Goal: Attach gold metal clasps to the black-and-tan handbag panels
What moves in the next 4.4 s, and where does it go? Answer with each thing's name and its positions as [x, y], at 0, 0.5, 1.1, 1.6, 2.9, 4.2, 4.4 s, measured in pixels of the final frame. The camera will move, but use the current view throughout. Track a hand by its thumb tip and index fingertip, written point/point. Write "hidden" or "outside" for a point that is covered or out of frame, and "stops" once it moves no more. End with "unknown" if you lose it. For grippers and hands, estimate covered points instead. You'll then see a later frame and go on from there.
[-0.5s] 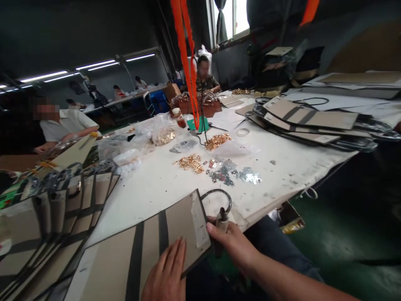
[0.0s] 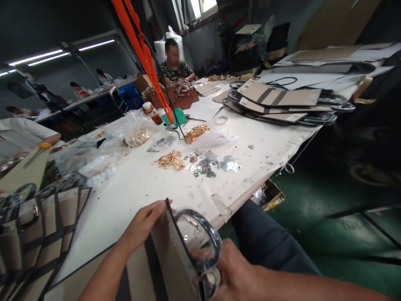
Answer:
black-and-tan handbag panel: [135, 272] [148, 262] [136, 291] outside [140, 281] outside outside
hand tool with taped handle: [211, 280] [223, 260] [236, 268] [211, 261] [200, 237] [210, 167] [210, 168]
left hand: [164, 205]/[170, 203] [181, 205]/[186, 193] [187, 227]/[186, 217] [190, 241]/[188, 223] [187, 238]/[187, 220] [190, 239]/[188, 222] [191, 240]/[188, 222]
right hand: [194, 291]/[195, 285] [208, 275]/[210, 264] [221, 278]/[222, 278] [216, 258]/[197, 244] [208, 236]/[196, 222] [211, 173]/[214, 172] [206, 180]/[210, 180]

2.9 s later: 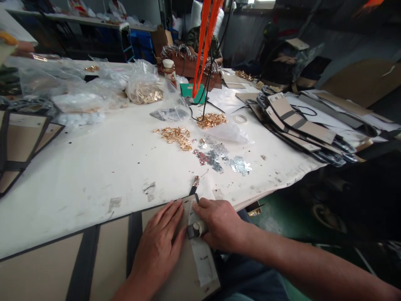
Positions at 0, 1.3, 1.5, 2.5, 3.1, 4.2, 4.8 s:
black-and-tan handbag panel: [113, 263] [99, 297] [94, 300] outside [109, 267] [101, 278] outside
hand tool with taped handle: [196, 229] [223, 160] [229, 161] [195, 235] [246, 171] [247, 158] [243, 159]
square metal backing plate: hidden hidden hidden [197, 249] [195, 240] [194, 241] [194, 244]
right hand: [206, 232]/[194, 212] [222, 166]/[225, 167] [221, 172]/[223, 174] [202, 241]/[198, 238] [241, 180]/[238, 176] [242, 165]/[244, 166] [244, 166]/[245, 167]

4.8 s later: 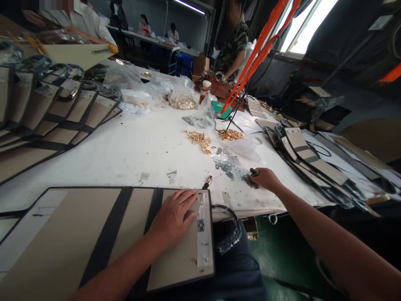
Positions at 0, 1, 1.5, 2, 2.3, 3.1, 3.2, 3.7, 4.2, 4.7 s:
hand tool with taped handle: [254, 172] [215, 184] [205, 187] [206, 186] [209, 194] [210, 196] stops
narrow silver metal plate: hidden [206, 192] [197, 197] [199, 196] stops
left hand: [194, 212]/[200, 196] [194, 212]/[199, 196] [194, 210]/[198, 194] [196, 198]/[198, 197] stops
right hand: [253, 179]/[254, 180] [211, 195]/[210, 193] [202, 199]/[201, 198] [202, 198]/[201, 196] [208, 199]/[205, 199] [206, 199]/[207, 202] [206, 199]/[207, 202] [206, 201]/[203, 201] [206, 200]/[206, 203] [207, 199]/[207, 203]

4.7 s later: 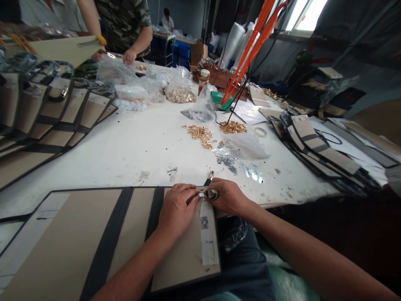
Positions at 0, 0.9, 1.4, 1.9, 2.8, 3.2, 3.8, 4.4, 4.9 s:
hand tool with taped handle: [212, 194] [218, 183] [207, 180] [209, 177] [205, 180] [215, 183] [230, 187] [229, 207] [218, 216]
left hand: [196, 197]/[201, 193] [197, 196]/[200, 196] [196, 198]/[201, 196] [195, 199]/[200, 196] [191, 202]/[199, 195] [193, 200]/[200, 193] [205, 271]/[211, 228] [206, 270]/[211, 226] [205, 274]/[208, 229]
right hand: [209, 196]/[210, 200] [217, 166]/[221, 179] [199, 173]/[207, 187] [190, 174]/[200, 187] [193, 174]/[204, 187] unknown

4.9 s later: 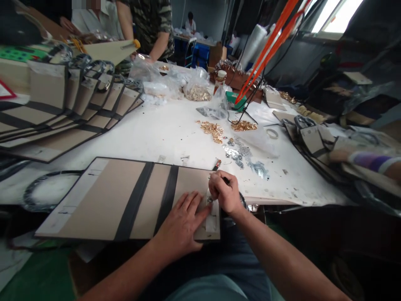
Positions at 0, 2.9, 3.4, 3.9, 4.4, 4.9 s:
black-and-tan handbag panel: [149, 201] hidden outside [244, 230] [238, 214] [241, 209]
hand tool with taped handle: [221, 186] hidden hidden [218, 172] [217, 160] [216, 182]
square metal backing plate: [210, 203] hidden hidden [192, 218] [196, 199] [199, 196]

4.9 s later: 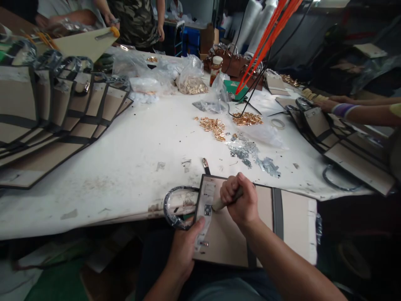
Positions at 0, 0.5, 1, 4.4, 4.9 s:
black-and-tan handbag panel: [258, 223] [257, 233] [252, 233] hidden [248, 232]
hand tool with taped handle: [228, 198] [217, 198] [207, 202] [287, 162] [237, 209]
right hand: [240, 172]/[237, 191] [195, 196]/[209, 214] [193, 198]/[209, 214] [281, 164]/[275, 164] [213, 187]/[211, 187]

